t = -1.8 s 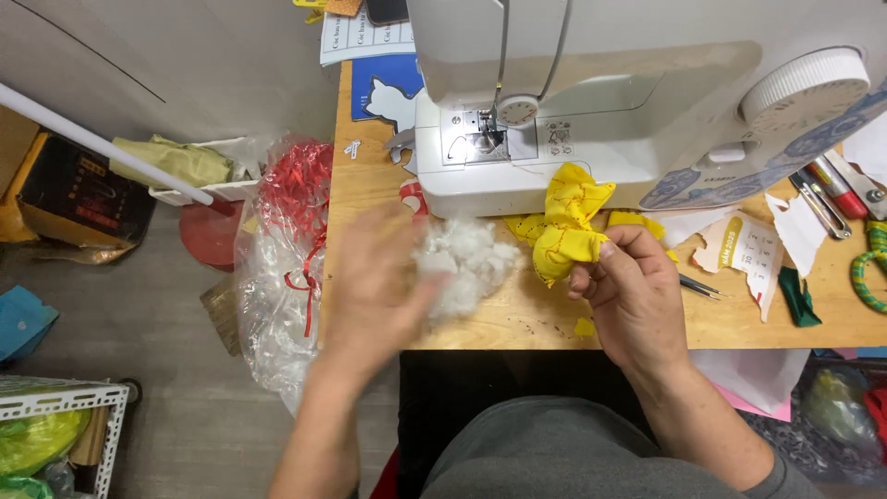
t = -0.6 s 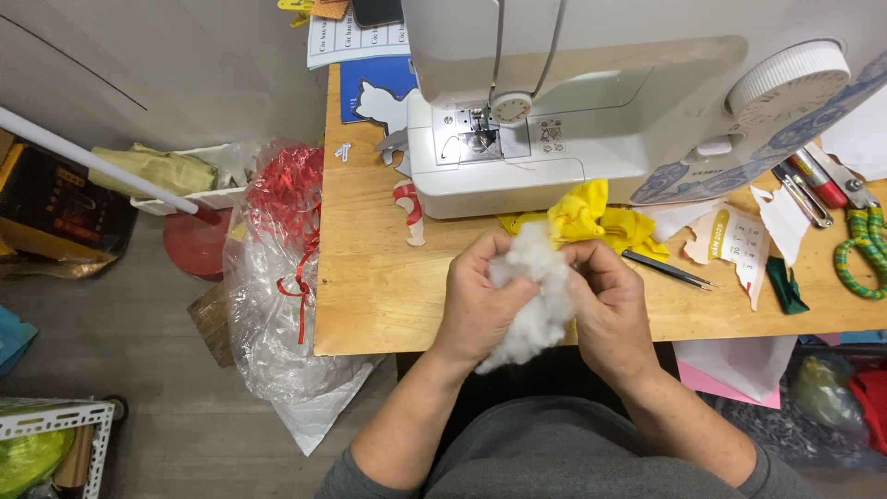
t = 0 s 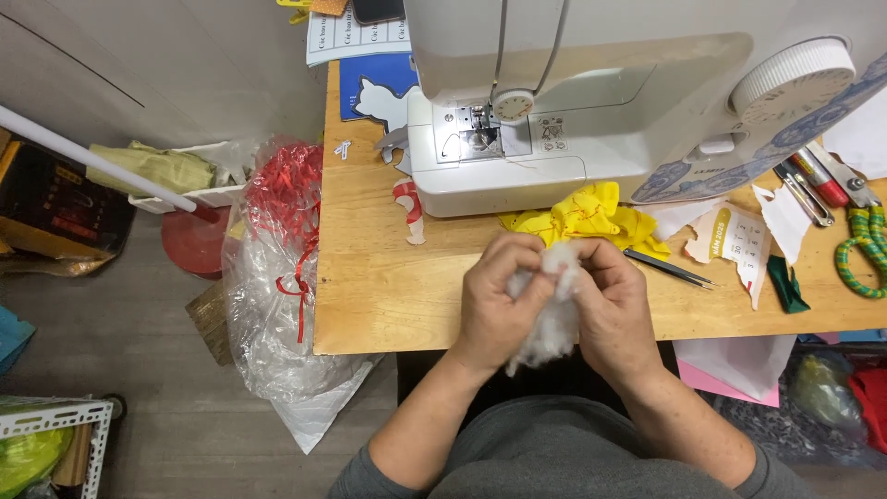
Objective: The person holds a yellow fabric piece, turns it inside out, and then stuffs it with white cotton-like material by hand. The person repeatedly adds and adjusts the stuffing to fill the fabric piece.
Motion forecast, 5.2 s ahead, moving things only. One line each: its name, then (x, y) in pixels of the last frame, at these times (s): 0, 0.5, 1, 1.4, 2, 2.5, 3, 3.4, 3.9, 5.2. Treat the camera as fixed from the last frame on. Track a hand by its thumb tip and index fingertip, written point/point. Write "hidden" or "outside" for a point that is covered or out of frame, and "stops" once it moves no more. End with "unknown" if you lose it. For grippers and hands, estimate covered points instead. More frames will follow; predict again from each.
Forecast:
yellow stitched fabric piece: (582, 213) (578, 216) (577, 215) (565, 215) (574, 208) (568, 206) (571, 205) (562, 209) stops
white cotton stuffing: (547, 308) (541, 316) (540, 309) (533, 310) (534, 305) (529, 301) (527, 301) (527, 300) (534, 299) (546, 315)
left hand: (558, 268)/(547, 276) (530, 271)/(534, 262) (540, 268)/(546, 257) (525, 268)/(528, 254) (545, 258)/(530, 231) (543, 256)/(512, 228) (526, 276)/(521, 261) (545, 274)/(534, 250) (540, 247)/(505, 237) (546, 267)/(523, 233)

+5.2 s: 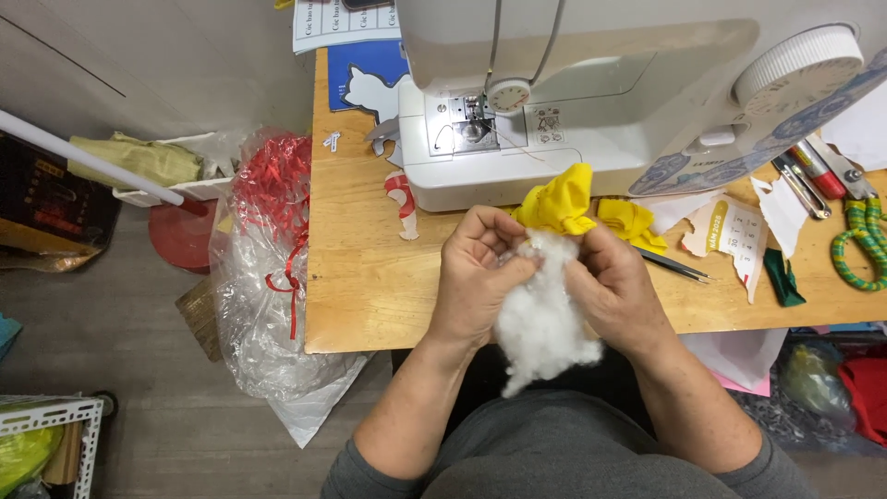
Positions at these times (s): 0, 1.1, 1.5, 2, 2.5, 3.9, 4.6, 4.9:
yellow stitched fabric piece: (559, 202) (593, 183) (611, 185) (582, 195) (579, 199) (564, 196) (576, 200) (578, 213)
white cotton stuffing: (543, 313) (556, 303) (561, 308) (549, 320) (550, 330) (541, 326) (529, 317) (524, 315)
left hand: (543, 264)/(519, 228) (536, 245)/(554, 230) (555, 255)/(568, 219) (545, 248)/(547, 242) (528, 261)/(544, 255) (520, 247)/(514, 242) (533, 259)/(537, 257) (532, 246)/(521, 236)
right hand: (556, 259)/(542, 250) (569, 242)/(568, 242) (569, 238)/(573, 240) (553, 250)/(554, 252) (558, 252)/(558, 256) (549, 262)/(550, 259) (546, 267)/(552, 267) (544, 277)/(544, 274)

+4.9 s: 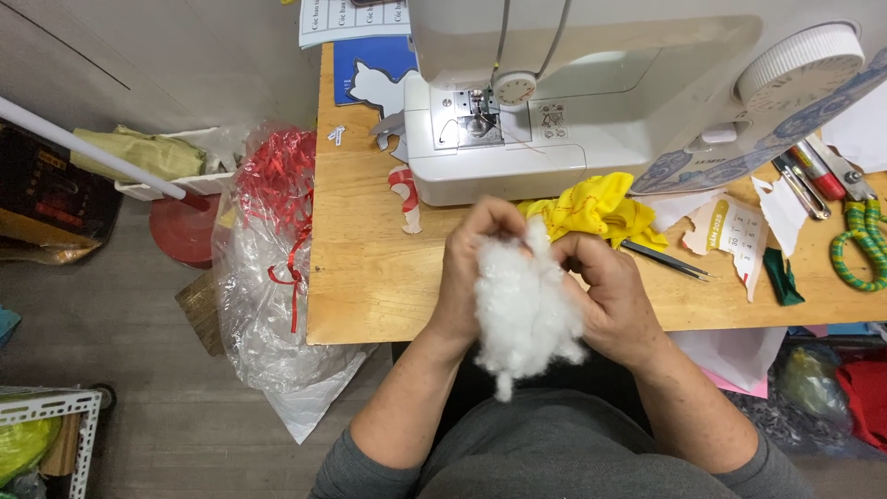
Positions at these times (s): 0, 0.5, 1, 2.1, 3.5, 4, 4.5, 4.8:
yellow stitched fabric piece: (582, 207) (616, 181) (606, 161) (620, 199) (572, 182) (558, 197) (588, 173) (576, 187)
white cotton stuffing: (527, 308) (552, 307) (548, 295) (561, 339) (531, 336) (527, 344) (546, 289) (552, 301)
left hand: (536, 239)/(525, 229) (557, 306)/(572, 237) (580, 313)/(567, 216) (547, 273)/(568, 243) (529, 257)/(546, 232) (527, 249)/(507, 235) (548, 277)/(527, 223) (556, 263)/(550, 245)
right hand: (547, 270)/(547, 268) (578, 247)/(580, 247) (578, 237)/(583, 238) (571, 251)/(553, 225) (566, 256)/(570, 256) (545, 262)/(548, 263) (583, 231)/(583, 233) (570, 250)/(567, 251)

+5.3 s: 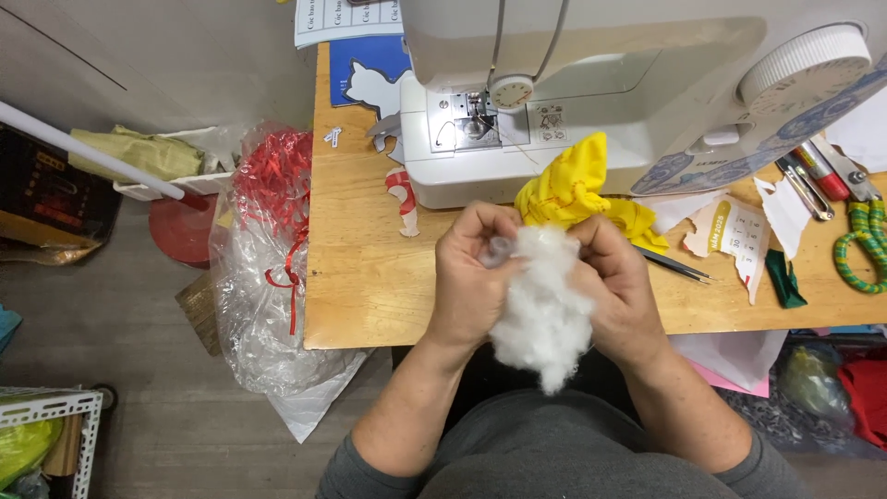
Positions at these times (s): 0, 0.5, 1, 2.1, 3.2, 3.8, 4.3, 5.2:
yellow stitched fabric piece: (565, 186) (590, 177) (566, 191) (561, 201) (562, 176) (568, 182) (566, 174) (550, 183)
white cotton stuffing: (542, 308) (563, 299) (530, 302) (532, 282) (540, 289) (546, 302) (537, 285) (527, 305)
left hand: (540, 261)/(512, 238) (569, 284)/(573, 245) (547, 257)/(505, 215) (542, 253)/(510, 225) (542, 253)/(542, 246) (537, 274)/(551, 254) (553, 288)/(539, 217) (533, 261)/(557, 247)
right hand: (566, 259)/(561, 257) (573, 261)/(579, 254) (551, 273)/(557, 274) (549, 268)/(554, 275) (557, 255)/(560, 260) (560, 253)/(561, 260) (573, 247)/(572, 248) (564, 256)/(561, 259)

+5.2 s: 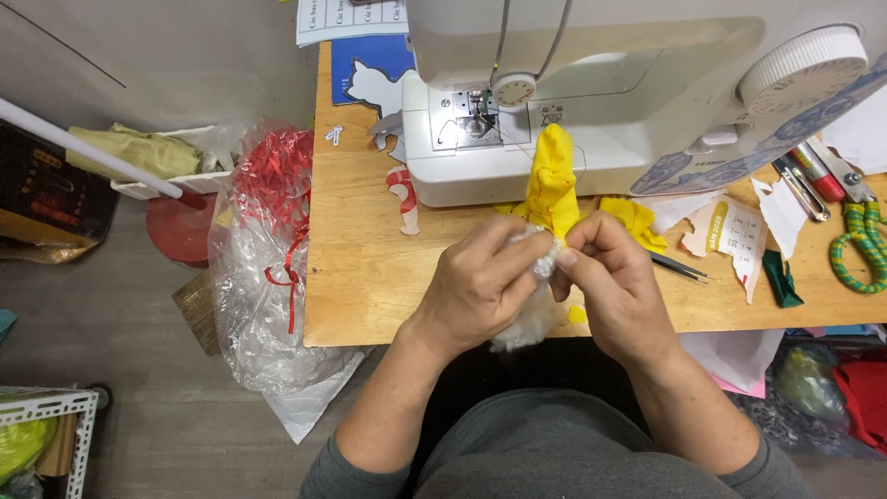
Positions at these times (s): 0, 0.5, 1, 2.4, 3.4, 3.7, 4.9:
white cotton stuffing: (528, 302) (511, 293) (525, 292) (526, 297) (524, 292) (525, 293) (517, 304)
left hand: (534, 259)/(558, 244) (523, 261)/(519, 233) (542, 254)/(531, 207) (540, 249)/(541, 232) (525, 235)/(521, 192) (526, 227)/(519, 199) (525, 224)/(511, 213)
right hand: (565, 253)/(561, 257) (548, 258)/(546, 265) (559, 257)/(554, 255) (550, 248)/(551, 255) (538, 242)/(537, 247) (541, 240)/(541, 243) (533, 241)/(533, 244)

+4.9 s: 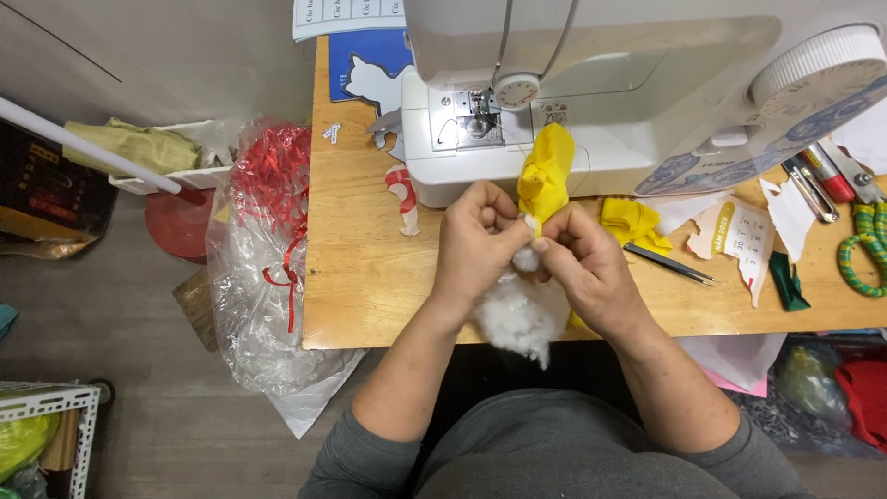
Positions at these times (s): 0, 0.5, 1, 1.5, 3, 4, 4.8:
yellow stitched fabric piece: (545, 173) (552, 166) (554, 159) (544, 165) (548, 172) (547, 193) (550, 174)
white cotton stuffing: (518, 310) (525, 314) (525, 314) (525, 314) (525, 314) (525, 288) (564, 280)
left hand: (527, 226)/(513, 215) (533, 232)/(553, 222) (524, 217)/(510, 192) (543, 222)/(536, 206) (530, 236)/(523, 242) (509, 286)/(506, 260) (538, 255)/(540, 243)
right hand: (535, 245)/(534, 248) (560, 231)/(559, 232) (566, 222)/(565, 222) (552, 237)/(552, 235) (553, 245)/(554, 246) (590, 232)/(590, 230) (566, 250)/(564, 247)

